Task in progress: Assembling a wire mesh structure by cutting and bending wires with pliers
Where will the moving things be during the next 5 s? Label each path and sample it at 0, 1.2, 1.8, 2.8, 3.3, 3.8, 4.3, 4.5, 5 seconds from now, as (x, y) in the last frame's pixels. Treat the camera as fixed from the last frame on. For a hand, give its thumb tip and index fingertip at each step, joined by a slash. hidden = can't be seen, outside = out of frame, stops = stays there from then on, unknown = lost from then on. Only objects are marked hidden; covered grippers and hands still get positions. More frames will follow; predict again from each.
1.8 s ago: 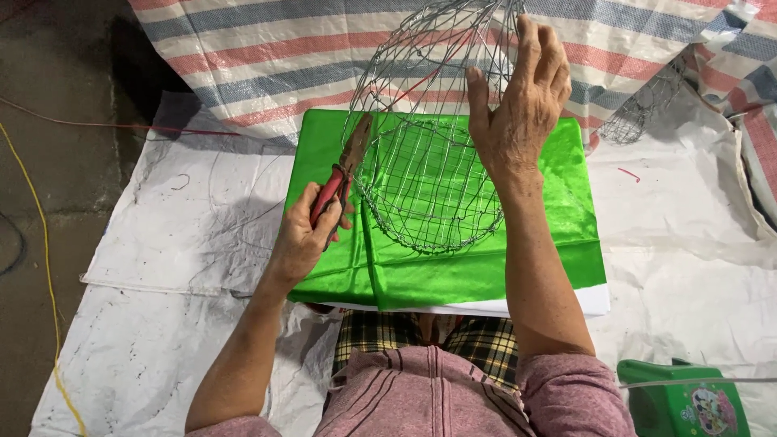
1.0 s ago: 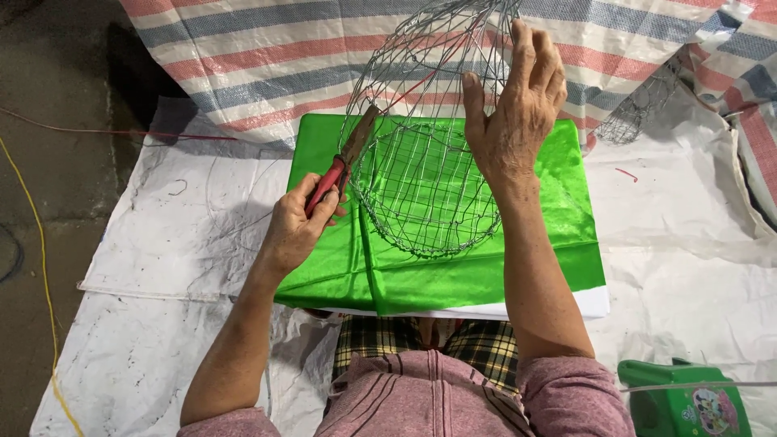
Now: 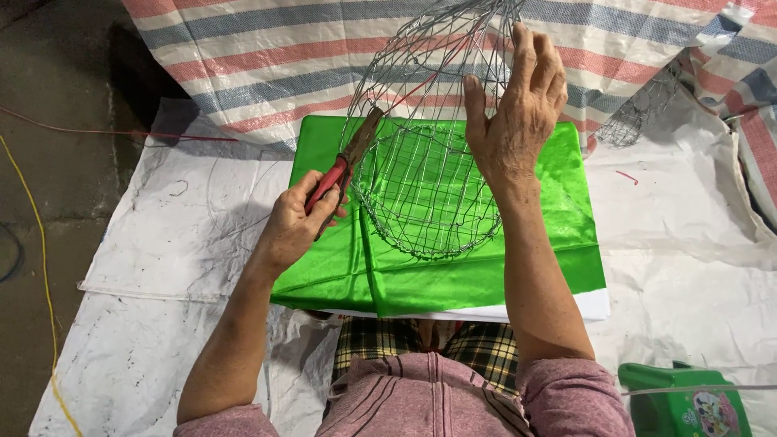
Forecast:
red-handled pliers: (342, 164) (348, 177) (341, 235) (349, 245) (349, 241) (350, 234) stops
left hand: (337, 197)/(342, 192) (340, 204)/(349, 194) (333, 266)/(341, 257) (346, 272)/(351, 269) (346, 269)/(348, 264) (347, 264)/(346, 260) stops

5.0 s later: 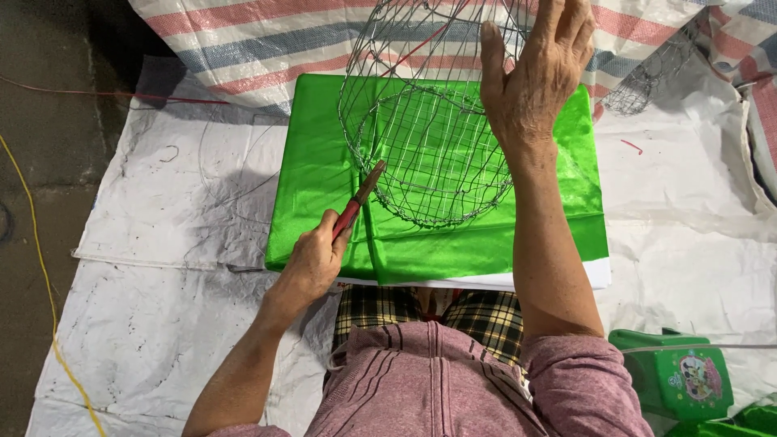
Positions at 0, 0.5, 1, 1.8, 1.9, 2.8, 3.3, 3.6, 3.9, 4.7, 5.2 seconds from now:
red-handled pliers: (354, 204) (356, 209) (351, 222) (363, 222) (364, 221) (367, 220) (368, 223) (368, 225) (369, 225) (371, 234) (363, 184)
left hand: (349, 235)/(343, 229) (353, 238)/(354, 232) (349, 253)/(350, 248) (356, 251)/(350, 249) (358, 252)/(350, 246) (363, 249)/(360, 246) (366, 251)/(365, 249) (370, 254)/(364, 249) (369, 257)/(372, 252) (363, 268)/(373, 250) (363, 221)/(360, 222)

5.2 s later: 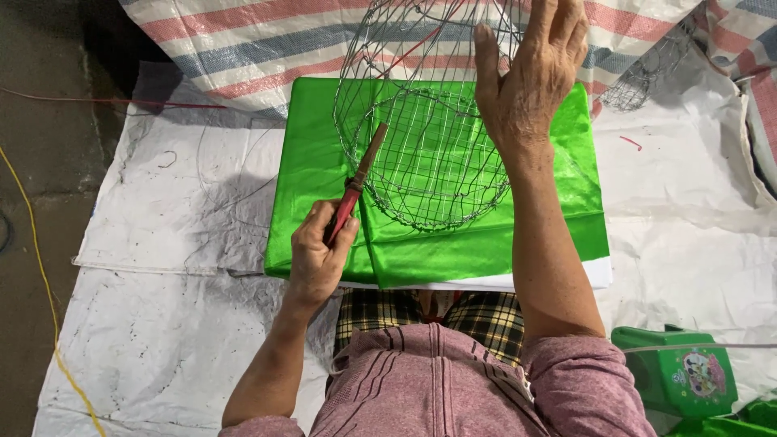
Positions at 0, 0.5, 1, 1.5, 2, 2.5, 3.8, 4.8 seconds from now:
red-handled pliers: (354, 186) (359, 161) (366, 148) (357, 142) (354, 135) (341, 115) (333, 117) (368, 137)
left hand: (356, 222)/(353, 223) (366, 193)/(359, 178) (372, 180)/(363, 167) (360, 174)/(352, 162) (349, 168)/(335, 166) (336, 150)/(320, 150) (325, 148)/(310, 148) (362, 169)/(350, 160)

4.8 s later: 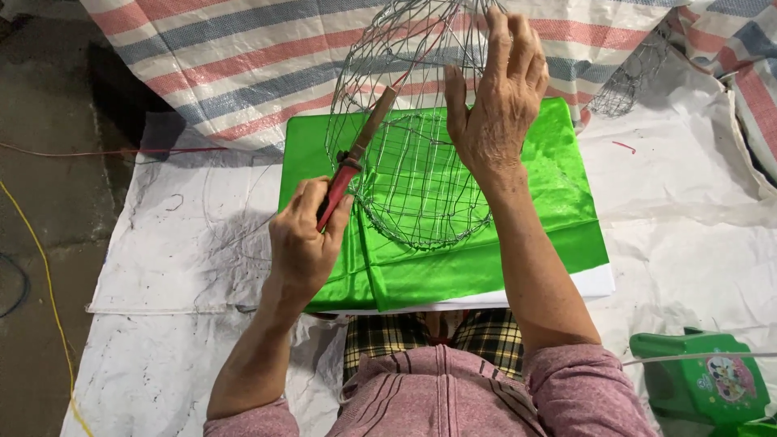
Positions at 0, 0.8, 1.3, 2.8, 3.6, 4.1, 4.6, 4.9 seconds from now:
red-handled pliers: (348, 168) (319, 179) (299, 222) (310, 222) (337, 236) (346, 241) (318, 233) (297, 200)
left hand: (345, 197)/(334, 190) (318, 211)/(312, 219) (304, 250)/(303, 253) (317, 246)/(315, 251) (342, 256)/(338, 249) (351, 263)/(347, 261) (326, 256)/(328, 250) (301, 233)/(310, 218)

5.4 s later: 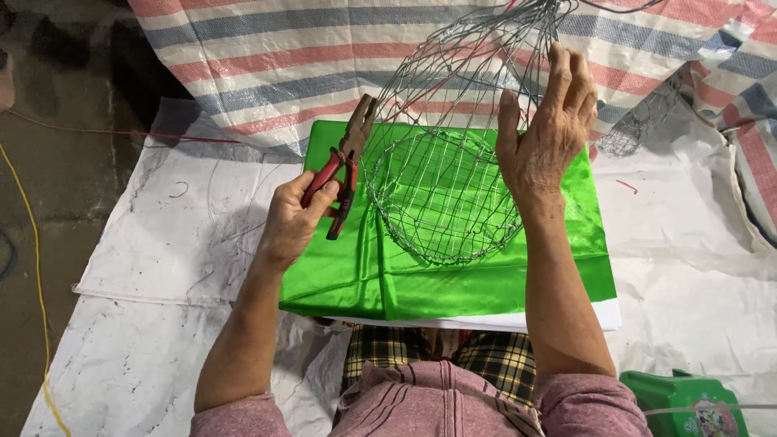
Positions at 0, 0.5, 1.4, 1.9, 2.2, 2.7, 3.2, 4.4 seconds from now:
red-handled pliers: (344, 159) (333, 147) (341, 118) (344, 105) (344, 105) (344, 105) (344, 111) (334, 139)
left hand: (335, 190)/(341, 190) (309, 183)/(323, 193) (324, 147)/(326, 139) (325, 133)/(325, 113) (326, 132)/(323, 114) (326, 130)/(324, 109) (329, 138)/(331, 123) (321, 169)/(320, 158)

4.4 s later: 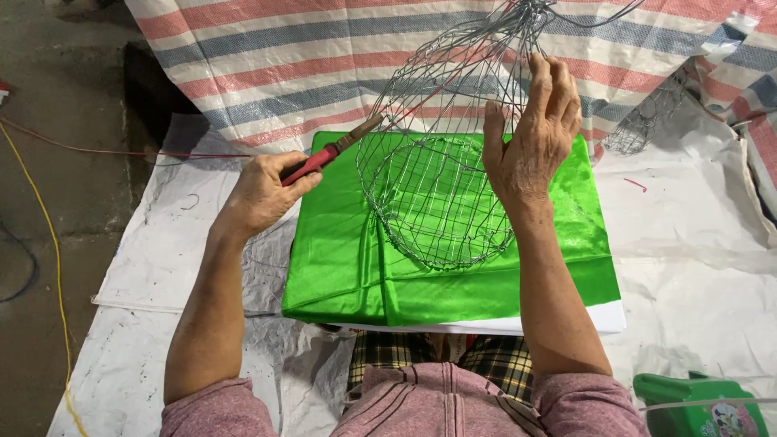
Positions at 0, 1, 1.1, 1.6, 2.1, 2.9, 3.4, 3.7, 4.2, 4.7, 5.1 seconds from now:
red-handled pliers: (329, 152) (331, 136) (333, 134) (338, 127) (336, 137) (342, 169) (346, 167) stops
left hand: (317, 182)/(316, 171) (317, 164)/(311, 161) (316, 164)/(313, 150) (315, 153)/(315, 127) (325, 162)/(318, 158) (331, 198)/(325, 191) (333, 195)/(321, 195) (333, 192)/(324, 189) stops

